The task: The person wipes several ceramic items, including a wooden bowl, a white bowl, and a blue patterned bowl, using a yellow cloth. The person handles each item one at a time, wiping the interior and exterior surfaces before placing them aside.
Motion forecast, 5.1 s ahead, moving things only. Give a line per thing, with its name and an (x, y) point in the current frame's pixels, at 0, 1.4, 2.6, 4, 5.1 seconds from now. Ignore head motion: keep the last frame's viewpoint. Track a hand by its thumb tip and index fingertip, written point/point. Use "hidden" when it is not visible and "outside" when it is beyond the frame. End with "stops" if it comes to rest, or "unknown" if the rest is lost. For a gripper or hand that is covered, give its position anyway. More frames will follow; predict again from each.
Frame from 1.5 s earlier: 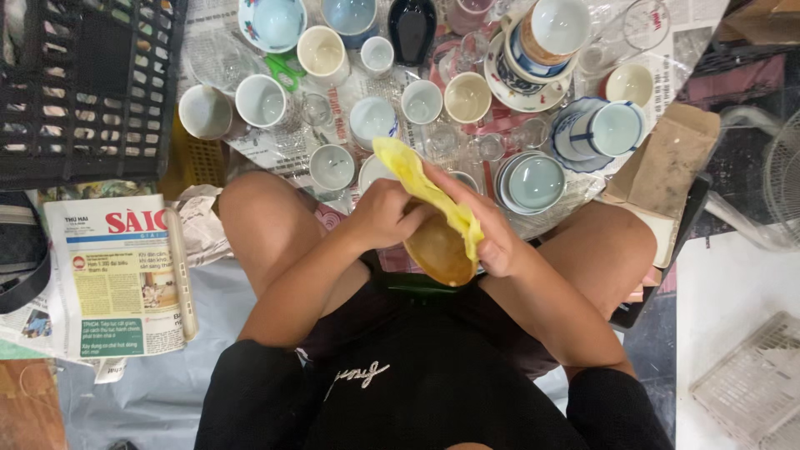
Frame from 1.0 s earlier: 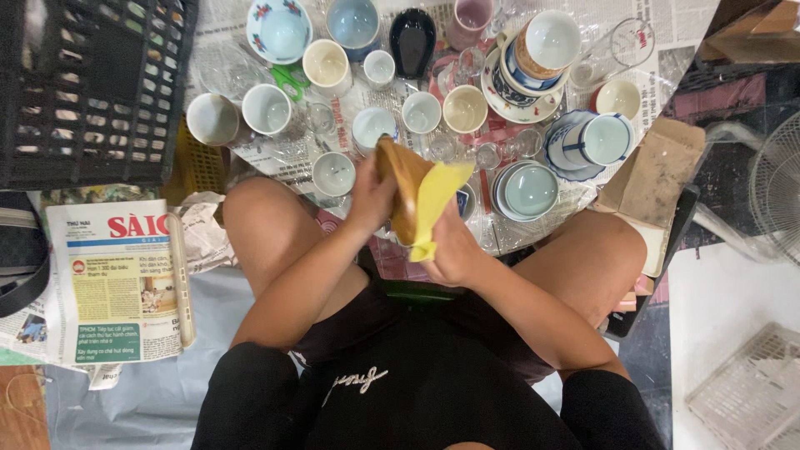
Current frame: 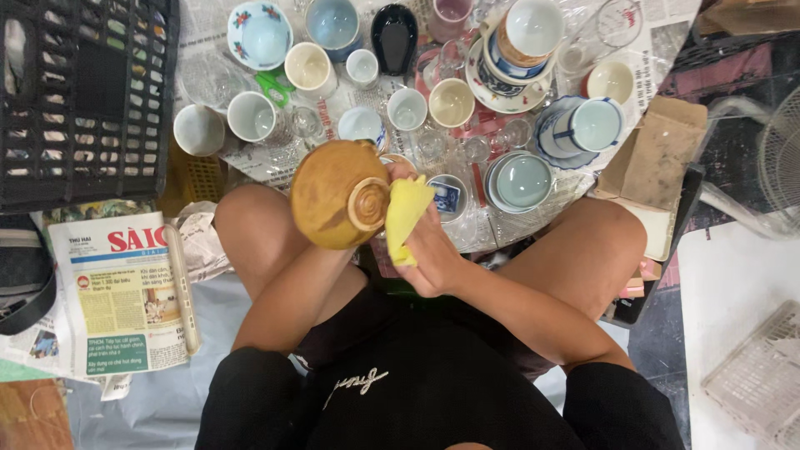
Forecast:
brown wooden bowl: (340, 194) (401, 161) (391, 173) (385, 163) (394, 172)
yellow cloth: (406, 215) (434, 148) (482, 142) (418, 162) (402, 190)
left hand: (371, 187)/(383, 185) (392, 185)/(398, 147) (314, 146)/(388, 134) (343, 140)/(390, 131) (357, 171)/(390, 134)
right hand: (395, 260)/(389, 210) (412, 216)/(422, 152) (527, 150)/(516, 129) (423, 214)/(389, 179) (393, 243)/(384, 216)

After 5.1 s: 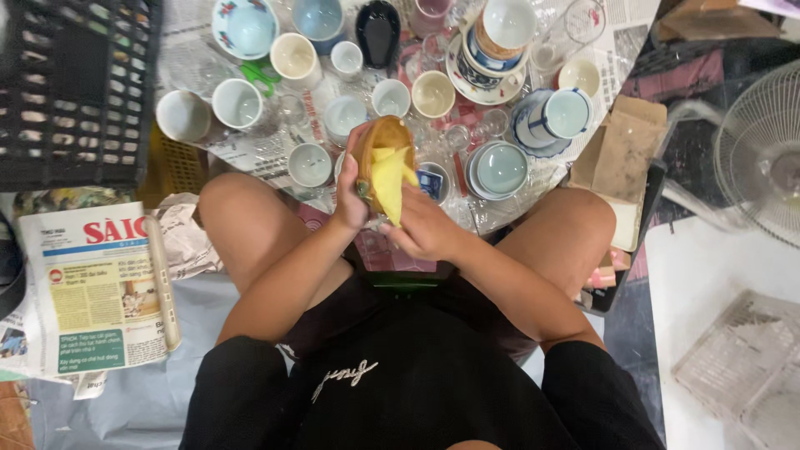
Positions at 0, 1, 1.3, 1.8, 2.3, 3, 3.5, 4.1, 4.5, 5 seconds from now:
brown wooden bowl: (384, 157) (397, 162) (367, 156) (386, 166) (487, 126) (404, 159) (402, 164) (398, 152) (408, 164) (397, 168)
yellow cloth: (390, 177) (401, 186) (408, 146) (420, 157) (527, 131) (425, 169) (436, 147) (429, 150) (433, 164) (436, 148)
left hand: (349, 156)/(379, 122) (357, 166)/(398, 128) (322, 144)/(375, 127) (353, 166)/(399, 127) (317, 131)/(357, 106) (367, 206)/(392, 131) (388, 202)/(401, 119) (389, 202)/(383, 108) (387, 220)/(398, 115) (400, 215)/(400, 118)
right hand: (383, 230)/(373, 203) (386, 236)/(379, 208) (412, 196)/(380, 169) (414, 215)/(378, 182) (482, 160)/(498, 171) (407, 214)/(408, 210) (412, 199)/(394, 165) (409, 186)/(406, 182) (403, 208)/(404, 201) (402, 208)/(395, 167)

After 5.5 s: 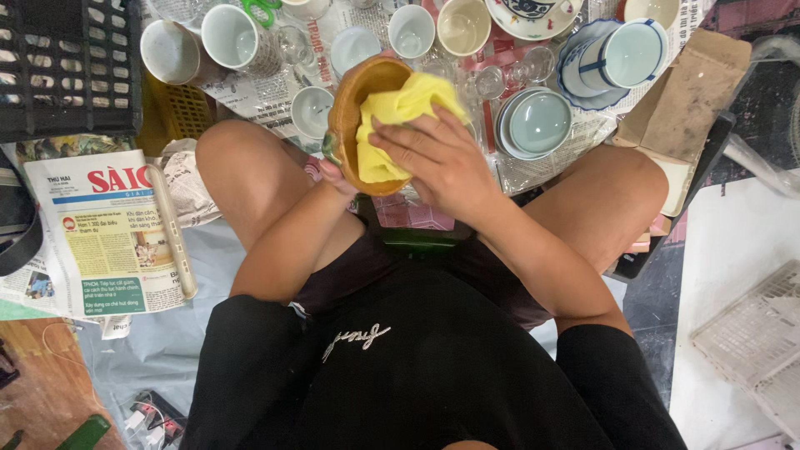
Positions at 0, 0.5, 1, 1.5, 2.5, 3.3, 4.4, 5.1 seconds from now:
brown wooden bowl: (372, 122) (383, 124) (397, 139) (401, 130) (412, 179) (438, 164) (417, 147) (394, 161)
yellow cloth: (406, 119) (421, 139) (455, 124) (490, 117) (437, 194) (489, 175) (450, 169) (425, 215)
left hand: (318, 163)/(386, 74) (348, 173)/(399, 64) (359, 159)/(381, 86) (365, 143)/(377, 102) (387, 144)/(367, 159) (421, 169)/(416, 151) (387, 110)/(392, 121) (342, 91)/(372, 122)
right hand: (403, 162)/(374, 139) (394, 192)/(383, 179) (438, 181)/(460, 135) (490, 149)/(498, 116) (456, 174)/(452, 166) (492, 143)/(478, 145) (454, 147)/(453, 136) (425, 221)/(419, 180)

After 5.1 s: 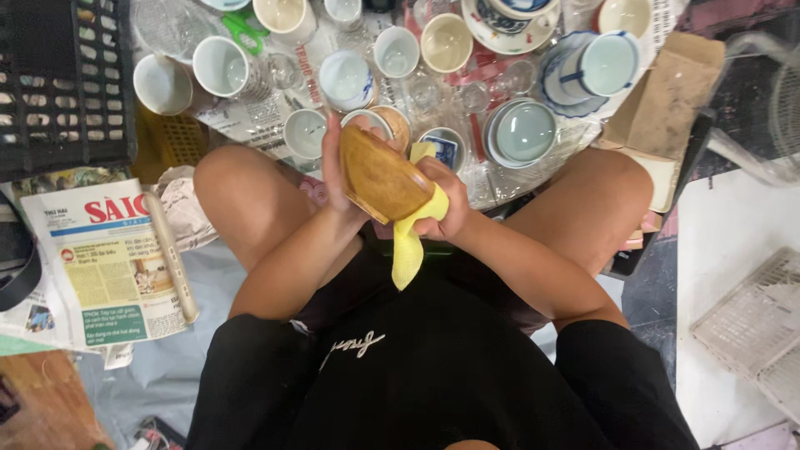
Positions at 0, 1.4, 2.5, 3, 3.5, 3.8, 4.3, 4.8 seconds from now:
brown wooden bowl: (382, 177) (399, 131) (419, 146) (392, 128) (404, 133) (386, 141) (398, 128) (379, 109)
yellow cloth: (416, 228) (430, 169) (414, 196) (437, 93) (401, 156) (429, 111) (381, 146) (470, 100)
left hand: (329, 114)/(360, 142) (351, 118)/(403, 96) (392, 183)/(427, 117) (338, 130)/(386, 104) (348, 138)/(402, 112) (330, 148)/(385, 104) (335, 117)/(397, 107) (312, 119)/(347, 83)
right hand: (416, 234)/(409, 194) (420, 200)/(425, 167) (402, 191)/(405, 172) (396, 187)/(396, 112) (417, 231)/(386, 173) (409, 204)/(401, 147) (384, 238)/(365, 164) (461, 126)/(465, 106)

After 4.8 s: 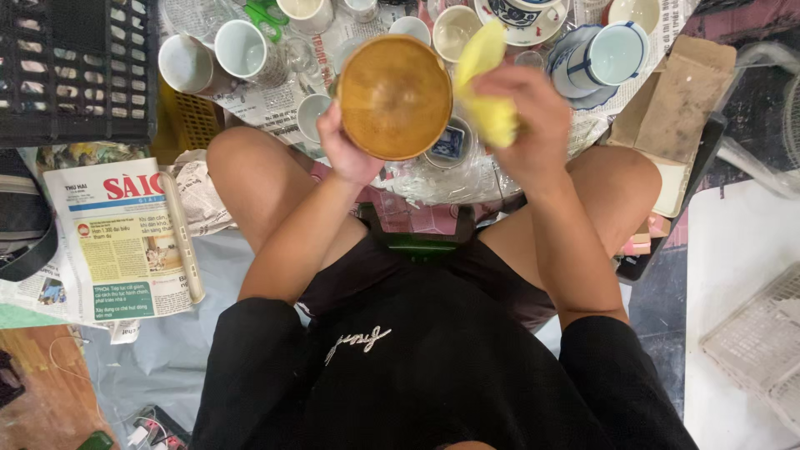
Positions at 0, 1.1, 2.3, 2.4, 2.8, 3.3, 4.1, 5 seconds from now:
brown wooden bowl: (394, 98) (421, 168) (415, 144) (422, 127) (435, 138) (442, 154) (441, 147) (431, 175)
yellow cloth: (485, 85) (404, 106) (452, 101) (463, 98) (481, 117) (490, 116) (473, 128) (475, 117)
left hand: (329, 105)/(364, 72) (420, 169)/(436, 116) (411, 172)/(399, 116) (425, 149)/(413, 91) (416, 164)/(415, 143) (435, 172)/(423, 150) (442, 158)/(422, 143) (432, 161)/(432, 132)
right hand: (474, 112)/(480, 90) (431, 141)/(411, 118) (454, 120)/(463, 108) (474, 111)/(485, 99) (474, 139)/(489, 137) (459, 134)/(483, 123) (477, 132)/(488, 140) (412, 146)/(427, 125)

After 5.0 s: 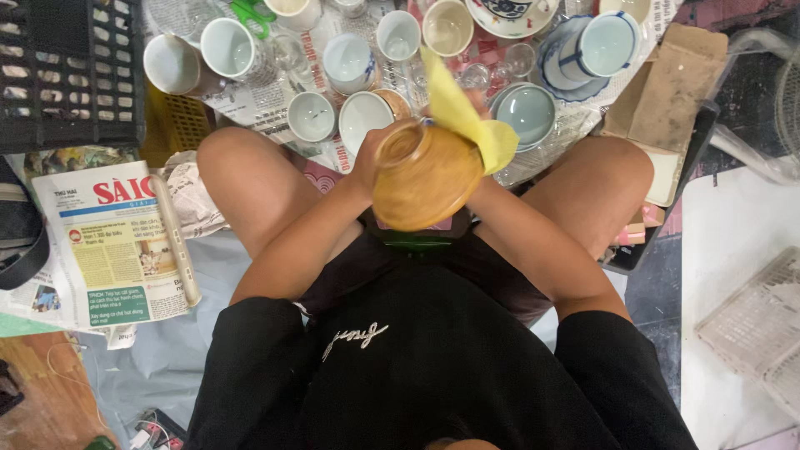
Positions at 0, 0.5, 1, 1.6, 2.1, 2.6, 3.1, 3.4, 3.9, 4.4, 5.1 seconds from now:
brown wooden bowl: (425, 174) (460, 134) (445, 151) (435, 152) (427, 145) (434, 147) (440, 133) (429, 143) (430, 142) (432, 164) (427, 136)
yellow cloth: (468, 115) (502, 106) (496, 122) (469, 103) (443, 165) (484, 105) (495, 89) (462, 153) (492, 109) (465, 76) (489, 129)
left hand: (426, 159)/(425, 131) (443, 176)/(428, 130) (436, 163)/(424, 136) (431, 161)/(425, 114) (421, 162)/(409, 140) (433, 165)/(420, 134) (431, 145)/(418, 128) (434, 152)/(421, 131) (430, 155)/(419, 133) (429, 142)/(423, 108) (423, 152)/(408, 121)
right hand: (405, 145)/(420, 124) (472, 114)/(503, 93) (460, 118)/(473, 101) (435, 123)/(448, 100) (446, 146)/(467, 147) (441, 113)/(455, 89) (449, 104)/(467, 83) (453, 121)/(465, 117) (447, 108)/(469, 80) (419, 137)/(408, 105) (444, 128)/(457, 75)

